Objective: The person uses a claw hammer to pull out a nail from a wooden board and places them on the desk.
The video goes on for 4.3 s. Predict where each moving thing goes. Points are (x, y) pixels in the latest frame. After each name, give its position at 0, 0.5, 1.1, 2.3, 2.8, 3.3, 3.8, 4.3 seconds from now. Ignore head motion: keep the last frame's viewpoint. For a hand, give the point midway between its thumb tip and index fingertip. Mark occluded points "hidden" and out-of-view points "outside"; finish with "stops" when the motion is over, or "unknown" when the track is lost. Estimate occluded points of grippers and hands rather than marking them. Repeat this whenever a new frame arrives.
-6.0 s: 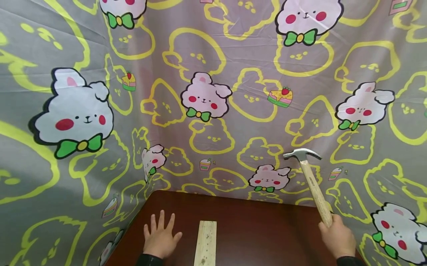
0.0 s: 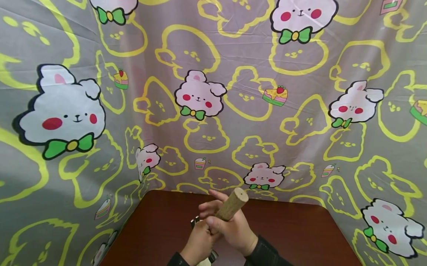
claw hammer with wooden handle: (222, 214) (224, 212) (237, 211) (250, 210) (251, 212) (252, 215) (250, 215) (240, 228)
light wooden board: (206, 261) (206, 261) (206, 261) hidden hidden (229, 252) (231, 248) hidden
left hand: (223, 228) (225, 227) (206, 210) unknown
right hand: (207, 203) (209, 211) (222, 204) (240, 193) (241, 195) (239, 199) (234, 202) (220, 212)

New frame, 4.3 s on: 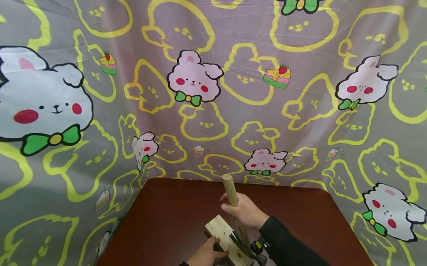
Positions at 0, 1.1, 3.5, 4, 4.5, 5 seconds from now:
claw hammer with wooden handle: (238, 219) (222, 214) (212, 204) (215, 208) (217, 211) (226, 213)
light wooden board: hidden (228, 246) (219, 239) (220, 241) (223, 242) (226, 243)
right hand: (218, 203) (200, 201) (190, 175) (191, 177) (197, 177) (210, 180)

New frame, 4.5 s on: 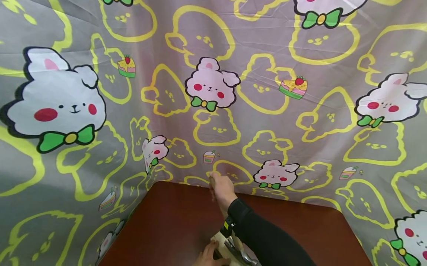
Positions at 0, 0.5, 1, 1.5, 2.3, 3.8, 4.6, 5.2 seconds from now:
claw hammer with wooden handle: (226, 218) (236, 220) (246, 223) (252, 225) (274, 232) (297, 195) (285, 182) (285, 187)
light wooden board: (230, 251) (234, 252) (238, 254) (238, 254) (237, 254) (238, 255) (242, 259) (242, 259)
small metal nail: hidden hidden hidden hidden hidden (258, 211) (249, 207) (250, 213)
right hand: (207, 181) (221, 184) (240, 190) (251, 199) (294, 215) (322, 160) (302, 138) (294, 143)

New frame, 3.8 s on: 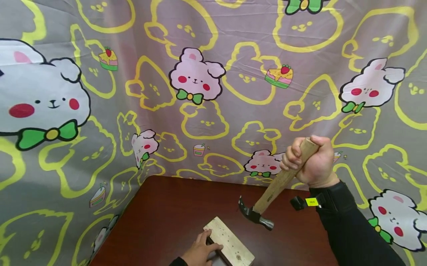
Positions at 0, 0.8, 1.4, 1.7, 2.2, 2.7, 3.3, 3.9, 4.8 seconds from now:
claw hammer with wooden handle: (278, 185) (266, 174) (265, 178) (264, 179) (263, 181) (260, 182) (259, 182) (258, 183) (268, 192)
small metal nail: (241, 202) (230, 200) (231, 205) (232, 206) (231, 209) (229, 210) (228, 211) (229, 209) (203, 205)
left hand: (215, 256) (213, 213) (229, 218) (230, 218) (227, 213) (226, 216) (224, 206) (227, 210) (202, 206)
right hand: (302, 150) (281, 130) (273, 135) (273, 136) (270, 138) (266, 140) (264, 141) (263, 142) (268, 153)

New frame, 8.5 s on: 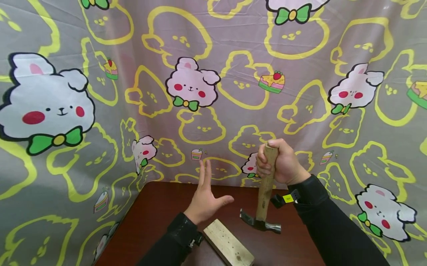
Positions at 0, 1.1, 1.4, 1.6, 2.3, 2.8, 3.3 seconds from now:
claw hammer with wooden handle: (266, 189) (251, 195) (246, 197) (244, 199) (231, 207) (211, 214) (192, 225)
left hand: (216, 178) (247, 198) (244, 199) (240, 201) (227, 207) (209, 211) (190, 221)
right hand: (264, 153) (252, 155) (248, 156) (246, 158) (235, 154) (262, 136) (279, 140)

